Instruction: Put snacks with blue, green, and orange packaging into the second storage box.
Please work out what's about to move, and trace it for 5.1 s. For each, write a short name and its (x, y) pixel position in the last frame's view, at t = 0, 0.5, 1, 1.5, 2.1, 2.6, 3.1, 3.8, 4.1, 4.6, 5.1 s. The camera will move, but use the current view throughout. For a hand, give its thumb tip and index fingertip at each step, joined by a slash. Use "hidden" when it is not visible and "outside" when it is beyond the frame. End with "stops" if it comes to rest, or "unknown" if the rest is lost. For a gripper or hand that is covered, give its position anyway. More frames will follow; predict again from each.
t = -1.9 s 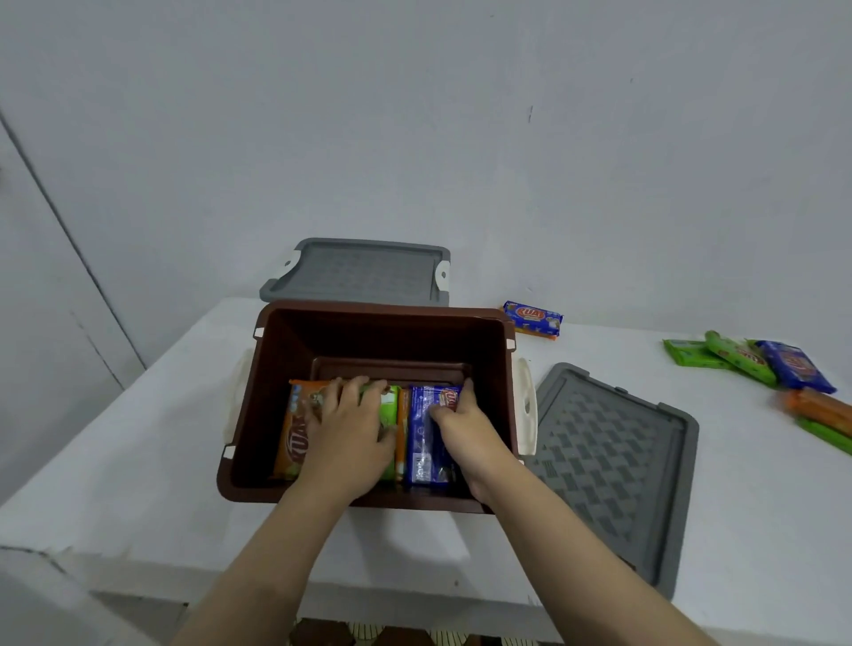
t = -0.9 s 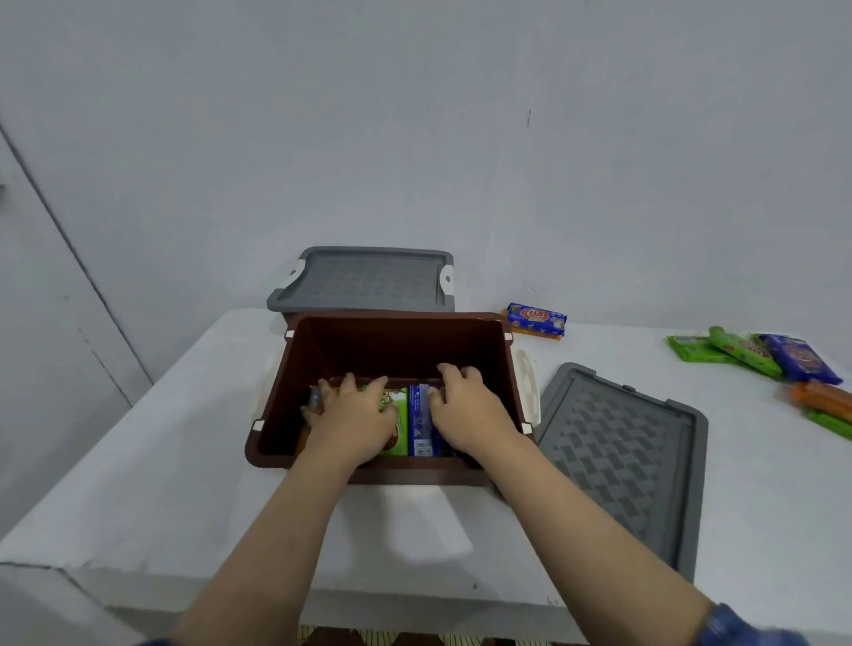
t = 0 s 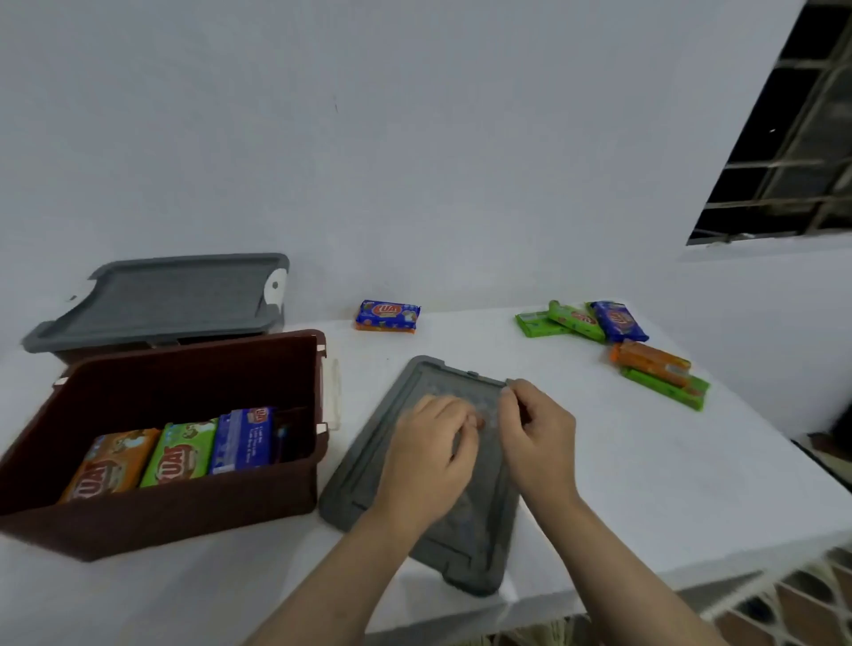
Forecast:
blue snack packet: (387, 313) (387, 313) (387, 313) (387, 313) (387, 313) (387, 313) (387, 313) (391, 308) (403, 310) (507, 343) (555, 358)
orange snack packet: (385, 326) (385, 326) (385, 326) (385, 326) (385, 326) (385, 326) (385, 326) (382, 322) (390, 320) (488, 340) (516, 357)
green snack packet: (576, 320) (576, 320) (576, 320) (578, 323) (590, 376) (582, 399) (566, 400) (566, 400) (566, 400) (566, 400) (576, 406)
green snack packet: (543, 324) (543, 324) (543, 324) (544, 326) (553, 374) (552, 385) (548, 394) stops
blue snack packet: (618, 321) (618, 321) (618, 321) (617, 320) (639, 373) (630, 393) stops
orange snack packet: (651, 361) (651, 361) (651, 361) (638, 370) (657, 443) (653, 470) stops
green snack packet: hidden hidden (623, 302) (616, 305) (647, 350) (628, 367) stops
green snack packet: (666, 386) (666, 386) (666, 386) (650, 394) (690, 428) (690, 449) (683, 442) stops
left hand: (471, 416)/(480, 425) (591, 404)/(602, 402) (606, 333)/(584, 309) (597, 338)/(582, 315) (601, 394)/(598, 362) (588, 403)/(580, 381) (482, 327)/(466, 305) (420, 322)/(407, 313) (425, 322)/(414, 313) (523, 370)/(522, 355) (564, 385)/(549, 354)
right hand: (506, 393)/(513, 426) (666, 374)/(662, 393) (635, 332)/(636, 320) (613, 320)/(611, 307) (635, 373)/(636, 355) (623, 390)/(627, 371) (572, 368)/(572, 350) (540, 359)/(538, 353) (538, 360)/(536, 366) (552, 354)/(545, 366) (575, 419)/(558, 378)

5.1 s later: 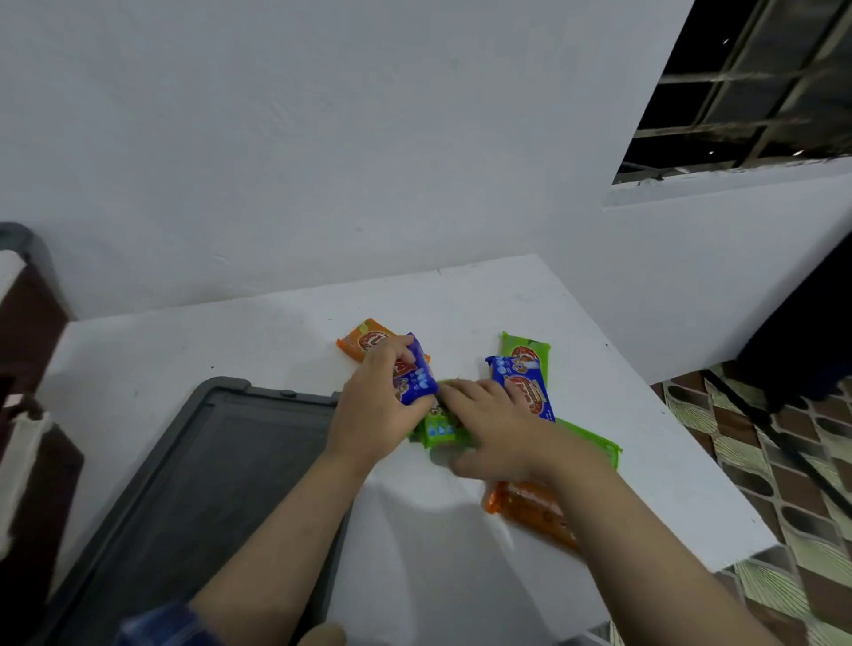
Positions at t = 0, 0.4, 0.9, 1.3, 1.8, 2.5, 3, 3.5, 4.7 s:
brown storage box: (32, 513) (32, 513) (32, 513) (32, 513) (32, 513) (32, 513) (53, 472) (89, 458) (60, 458)
blue snack packet: (410, 372) (375, 355) outside outside outside outside hidden hidden outside
green snack packet: (450, 421) (442, 377) (28, 472) outside outside outside stops
left hand: (433, 397)/(413, 358) (403, 350)/(386, 342) outside outside outside outside outside outside (158, 492)/(202, 461)
right hand: (441, 445)/(430, 384) (425, 386)/(435, 333) (36, 408)/outside outside outside outside outside outside (330, 472)/(329, 523)

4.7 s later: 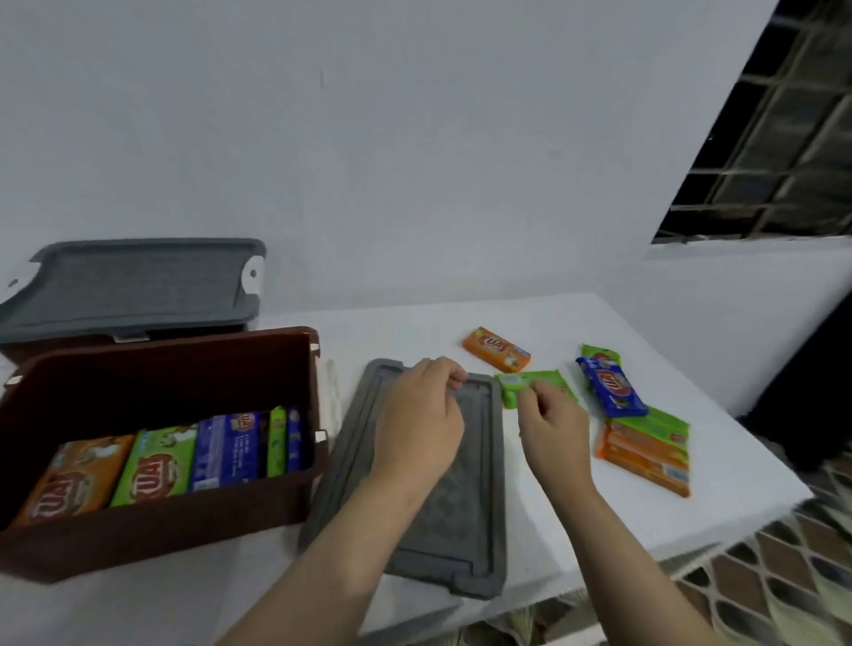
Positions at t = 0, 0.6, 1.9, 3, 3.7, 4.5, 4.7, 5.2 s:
orange snack packet: (497, 350) (497, 350) (497, 350) (497, 350) (493, 347) (541, 380) (567, 368) (433, 303)
green snack packet: (535, 388) (537, 388) (202, 325) (141, 427) stops
blue snack packet: (611, 386) (607, 383) (299, 319) hidden hidden hidden hidden (263, 409)
orange snack packet: (644, 457) (644, 457) (644, 457) (644, 457) (635, 463) (629, 437) (643, 412) (485, 337)
left hand: (440, 387)/(464, 371) (556, 402)/(542, 366) (189, 345)/(183, 300) (307, 380)/(317, 374) (541, 373)/(531, 343) (556, 388)/(551, 358) (577, 380)/(566, 354) (431, 289)/(434, 303)
right hand: (525, 393)/(531, 421) (603, 401)/(607, 378) (314, 332)/(303, 308) (362, 359)/(342, 352) (623, 435)/(621, 427) (639, 406)/(618, 378) (665, 395)/(640, 372) (496, 319)/(493, 290)

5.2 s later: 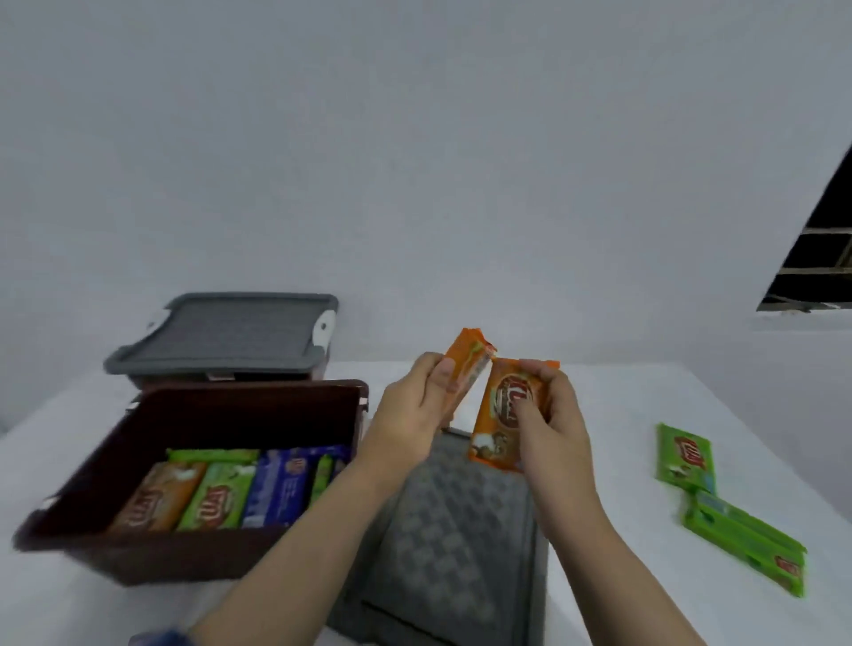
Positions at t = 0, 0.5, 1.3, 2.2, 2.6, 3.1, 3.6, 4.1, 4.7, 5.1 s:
orange snack packet: (461, 370) (196, 404) (207, 449) stops
orange snack packet: (510, 412) (270, 390) (298, 441) stops
green snack packet: (686, 457) (686, 457) (686, 457) (686, 457) (655, 459) (640, 459) (443, 376) (247, 374) (217, 396) (227, 414)
green snack packet: (745, 539) (745, 539) (745, 539) (698, 524) (722, 539) (706, 522) (510, 399) (310, 380) (288, 384) (284, 424)
left hand: (452, 359)/(460, 371) (192, 400)/(202, 388) (284, 418)/(305, 399) (651, 487)/(655, 458) (665, 492)/(673, 472) (659, 477)/(631, 457) (450, 392)/(448, 366) (237, 386)/(244, 360) (199, 407)/(211, 381) (198, 421)/(219, 390)
right hand: (524, 393)/(518, 363) (291, 403)/(270, 367) (356, 399)/(338, 412) (723, 511)/(712, 498) (743, 558)/(762, 514) (745, 503)/(738, 498) (525, 397)/(529, 371) (310, 381)/(309, 345) (311, 397)/(296, 370) (294, 413)/(290, 388)

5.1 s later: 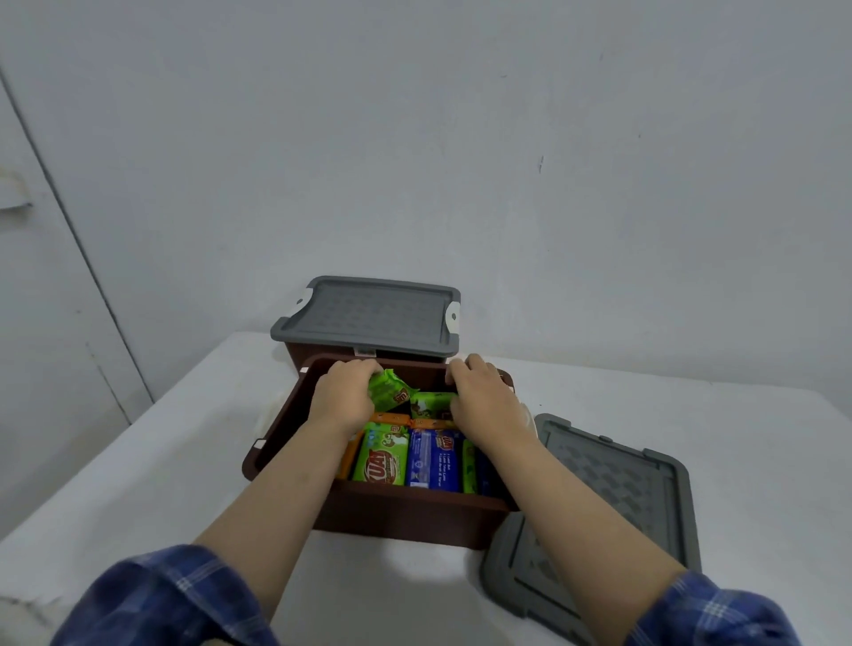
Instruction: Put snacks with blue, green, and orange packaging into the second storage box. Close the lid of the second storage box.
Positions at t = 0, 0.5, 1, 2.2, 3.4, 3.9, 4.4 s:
gray box lid: (595, 526) (595, 526) (595, 526) (595, 526) (596, 521) (707, 413) (575, 300)
green snack packet: (383, 389) (372, 407) stops
green snack packet: (437, 404) (438, 410) (438, 408) (453, 416) stops
left hand: (363, 391)/(378, 366) (371, 409)/(391, 386) (373, 418)/(383, 415) (444, 437)/(412, 478) (514, 455)/(500, 484) (539, 362)/(509, 310) (458, 311)/(446, 306)
right hand: (453, 394)/(448, 371) (439, 425)/(441, 406) (439, 422)/(444, 404) (521, 411)/(504, 415) (689, 473)/(696, 439) (644, 358)/(615, 317) (749, 366)/(818, 342)

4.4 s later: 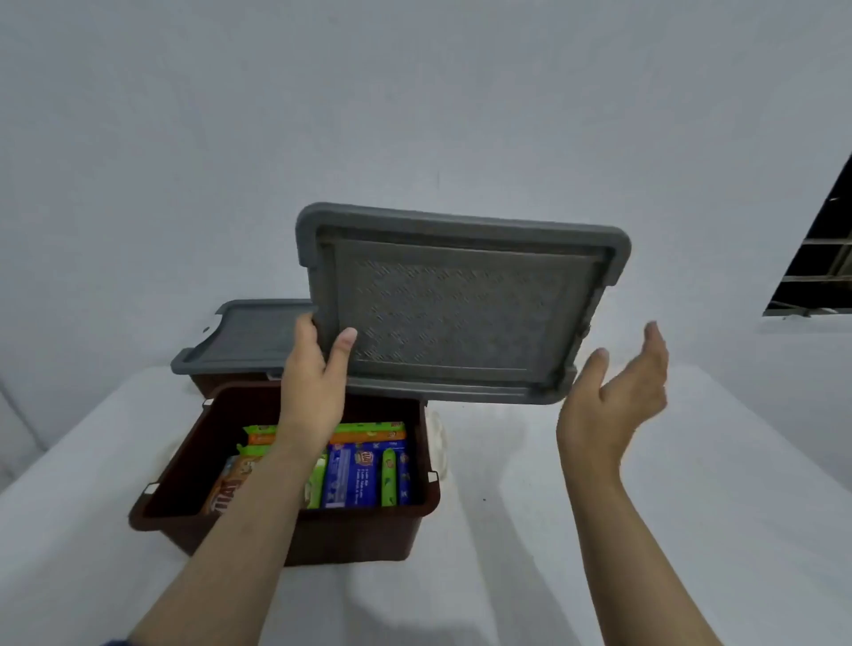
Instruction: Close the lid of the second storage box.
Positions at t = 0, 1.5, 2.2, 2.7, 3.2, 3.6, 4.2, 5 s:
brown storage box: (296, 473) (422, 484) (553, 460) (555, 461) (555, 461) (555, 461) (558, 459) (468, 365)
gray box lid: (457, 306) (419, 443) (546, 420) (549, 423) (549, 423) (549, 423) (559, 419) (469, 334)
left hand: (350, 326)/(340, 322) (307, 442)/(290, 442) (500, 404)/(463, 364) (557, 401)/(522, 372) (551, 399)/(524, 370) (513, 396)/(455, 376) (527, 438)/(515, 427) (440, 347)/(440, 345)
right hand: (606, 352)/(656, 325) (524, 434)/(517, 411) (605, 402)/(601, 373) (565, 396)/(564, 370) (589, 409)/(595, 367) (595, 411)/(581, 380) (604, 436)/(602, 457) (488, 350)/(499, 367)

